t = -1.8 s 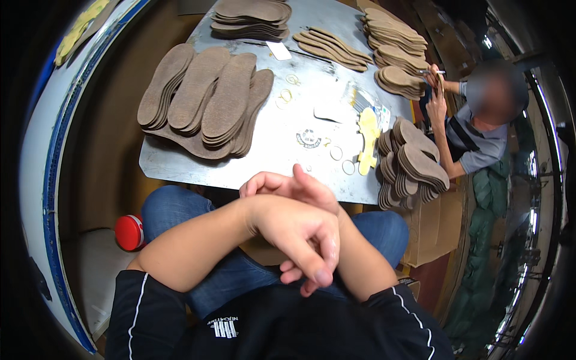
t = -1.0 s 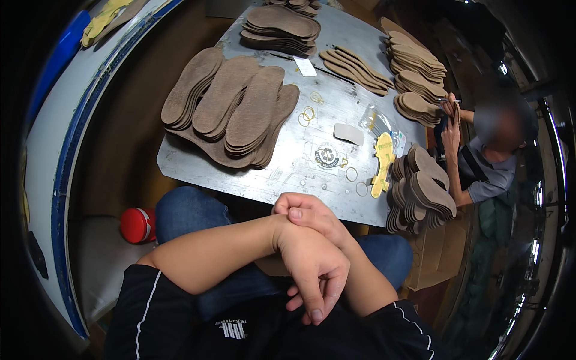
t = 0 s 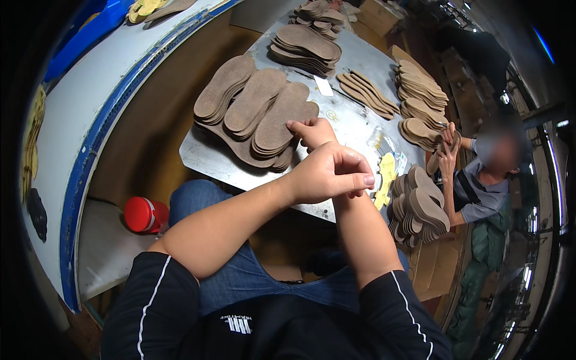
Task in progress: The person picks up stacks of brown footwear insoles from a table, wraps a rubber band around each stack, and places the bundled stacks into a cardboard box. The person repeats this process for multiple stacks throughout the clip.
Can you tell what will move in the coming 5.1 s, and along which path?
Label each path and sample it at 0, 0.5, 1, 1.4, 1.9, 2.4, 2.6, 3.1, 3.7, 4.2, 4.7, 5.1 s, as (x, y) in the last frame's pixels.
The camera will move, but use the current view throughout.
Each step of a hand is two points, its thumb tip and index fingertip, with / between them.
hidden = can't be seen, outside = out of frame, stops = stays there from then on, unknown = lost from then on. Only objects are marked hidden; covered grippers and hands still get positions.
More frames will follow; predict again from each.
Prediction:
stack of brown insoles: (280, 120) (302, 120) (367, 219) (346, 187) (352, 179) (346, 176) (327, 160) (336, 170) (352, 191) (371, 191) (319, 142) (380, 272)
stack of brown insoles: (430, 211) (430, 211) (430, 211) (426, 206) (435, 190) hidden hidden hidden hidden hidden hidden hidden
left hand: (372, 183)/(370, 190) (359, 173)/(358, 171) (354, 228)/(353, 207) (340, 173)/(338, 181) (346, 162)/(345, 167) (335, 160)/(337, 171) (327, 145)/(327, 151) (335, 159)/(330, 159) (353, 184)/(340, 174) (333, 189)/(356, 169) (321, 117)/(326, 119) (358, 218)/(350, 221)
right hand: (288, 121)/(298, 127) (317, 130)/(313, 126) (361, 205)/(362, 187) (432, 212)/(433, 196) (431, 216)/(439, 201) (347, 182)/(338, 179) (375, 165)/(372, 162) (362, 179)/(364, 178) (361, 193)/(360, 194) (407, 176)/(391, 165) (364, 186)/(353, 183) (363, 269)/(363, 260)

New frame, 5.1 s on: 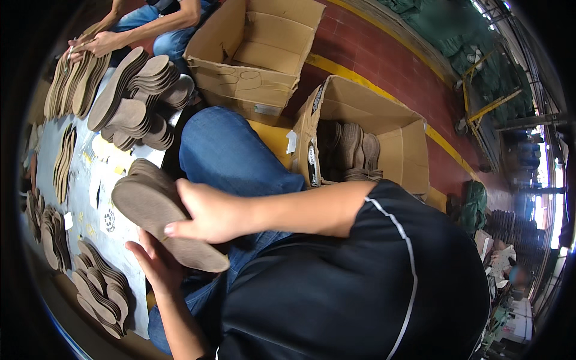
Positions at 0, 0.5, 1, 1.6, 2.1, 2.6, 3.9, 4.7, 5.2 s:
stack of brown insoles: (167, 216) (370, 123) (320, 158) hidden hidden hidden hidden hidden hidden
stack of brown insoles: (95, 295) (95, 295) (95, 295) (95, 295) (95, 295) (95, 295) (88, 284) (102, 238) (108, 232)
left hand: (120, 245)/(146, 208) (115, 237)/(114, 231) (122, 245)/(120, 242) (100, 228)/(97, 227) (76, 262)/(77, 259) (84, 268)/(87, 269) (84, 282)/(88, 284) (89, 236)/(99, 222) (97, 228)/(104, 216)
right hand: (168, 235)/(180, 198) (363, 121)/(358, 117) (332, 173)/(328, 161) (348, 91)/(347, 88) (116, 208)/(111, 207) (95, 221)/(97, 214) (105, 224)/(107, 217) (81, 196)/(77, 165) (136, 78)/(124, 74)

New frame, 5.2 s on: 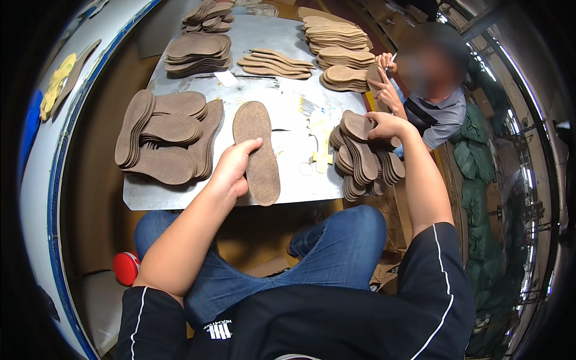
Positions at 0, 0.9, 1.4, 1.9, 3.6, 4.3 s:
stack of brown insoles: (256, 153) (252, 153) (187, 115) (243, 148) (252, 125) (351, 264)
left hand: (260, 140)/(265, 142) (263, 139)/(252, 138) (192, 101)/(200, 101) (253, 140)/(252, 138) (248, 134)/(244, 119) (327, 243)/(319, 224)
right hand: (372, 137)/(366, 119) (259, 133)/(247, 137) (268, 156)/(269, 150) (280, 143)/(282, 147) (302, 136)/(302, 144) (364, 261)/(342, 252)

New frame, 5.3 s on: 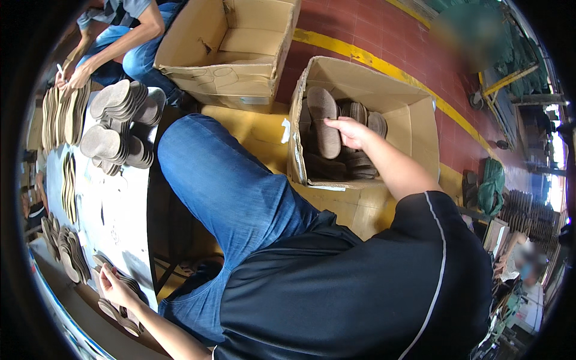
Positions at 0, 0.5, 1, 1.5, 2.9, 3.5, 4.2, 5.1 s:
stack of brown insoles: (112, 313) (112, 313) (112, 313) (118, 306) (118, 244) (119, 263) (118, 257) (121, 244)
stack of brown insoles: (104, 144) (104, 144) (104, 144) (104, 144) (82, 189) hidden hidden hidden
yellow rubber band: hidden hidden hidden hidden hidden hidden (113, 254) (113, 240)
left hand: (103, 266)/(106, 265) (85, 262)/(85, 255) (97, 271)/(98, 270) (115, 306)/(127, 317) (103, 250)/(112, 231) (109, 264)/(112, 251) (102, 261)/(110, 244) (112, 246)/(115, 236)
right hand: (321, 118)/(322, 119) (209, 66)/(213, 21) (108, 241)/(105, 234) (127, 249)/(122, 247) (96, 193)/(84, 179) (109, 217)/(103, 212) (109, 254)/(112, 253) (110, 240)/(114, 237)

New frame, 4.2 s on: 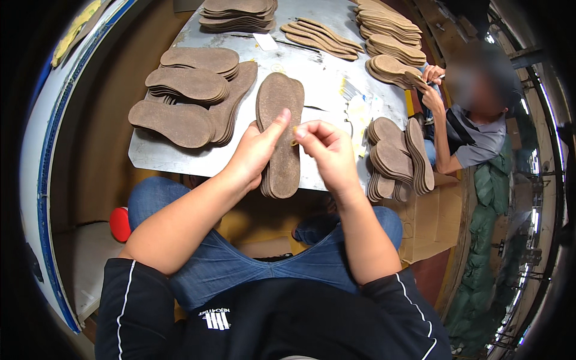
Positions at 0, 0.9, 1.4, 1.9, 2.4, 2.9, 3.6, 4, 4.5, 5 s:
stack of brown insoles: (280, 135) (291, 140) (287, 137) (297, 146) (297, 151) (316, 146) (303, 158) (310, 134) (250, 100) (299, 139)
yellow rubber band: (296, 138) (305, 136) (303, 145) (312, 158) hidden hidden (325, 161) (344, 145) (248, 111) hidden
left hand: (286, 112)/(292, 121) (300, 133)/(299, 130) (297, 127)/(296, 124) (309, 141)/(307, 137) (311, 141)/(310, 134) (307, 181)/(304, 138) (289, 168)/(310, 141) (284, 143)/(307, 116) (245, 76)/(261, 81) (287, 115)/(296, 119)
right hand: (299, 133)/(295, 135) (313, 137)/(309, 139) (303, 182)/(309, 176) (297, 167)/(302, 145) (294, 189)/(312, 141) (273, 202)/(283, 170) (366, 129)/(370, 127) (342, 134)/(343, 127) (349, 125)/(334, 122) (306, 155)/(311, 142)

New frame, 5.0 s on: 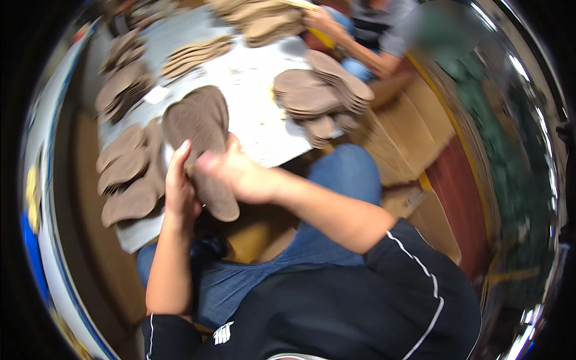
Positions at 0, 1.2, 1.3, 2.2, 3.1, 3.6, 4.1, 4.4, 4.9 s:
stack of brown insoles: (203, 151) (420, 269) (420, 269) hidden hidden hidden hidden hidden hidden
stack of brown insoles: (129, 202) (129, 202) (129, 202) (129, 202) (137, 198) (160, 194) (194, 148) (177, 148) (170, 158)
stack of brown insoles: (340, 78) (340, 78) (340, 78) (340, 78) (340, 78) (331, 73) (284, 77) hidden hidden
left hand: (180, 143)/(200, 136) (153, 134)/(153, 126) (152, 133)/(151, 127) (139, 132)/(143, 130) (137, 216)/(128, 188) (159, 201)/(159, 169) (192, 135)/(197, 134) (177, 155)/(196, 145) (183, 145)/(181, 142)
right hand: (205, 161)/(225, 143) (420, 264)/(425, 264) (420, 261)/(422, 264) (317, 161)/(313, 149) (226, 146)/(226, 140) (331, 79)/(350, 65) (283, 94)/(295, 78) (207, 177)/(203, 145) (202, 172)/(199, 139)

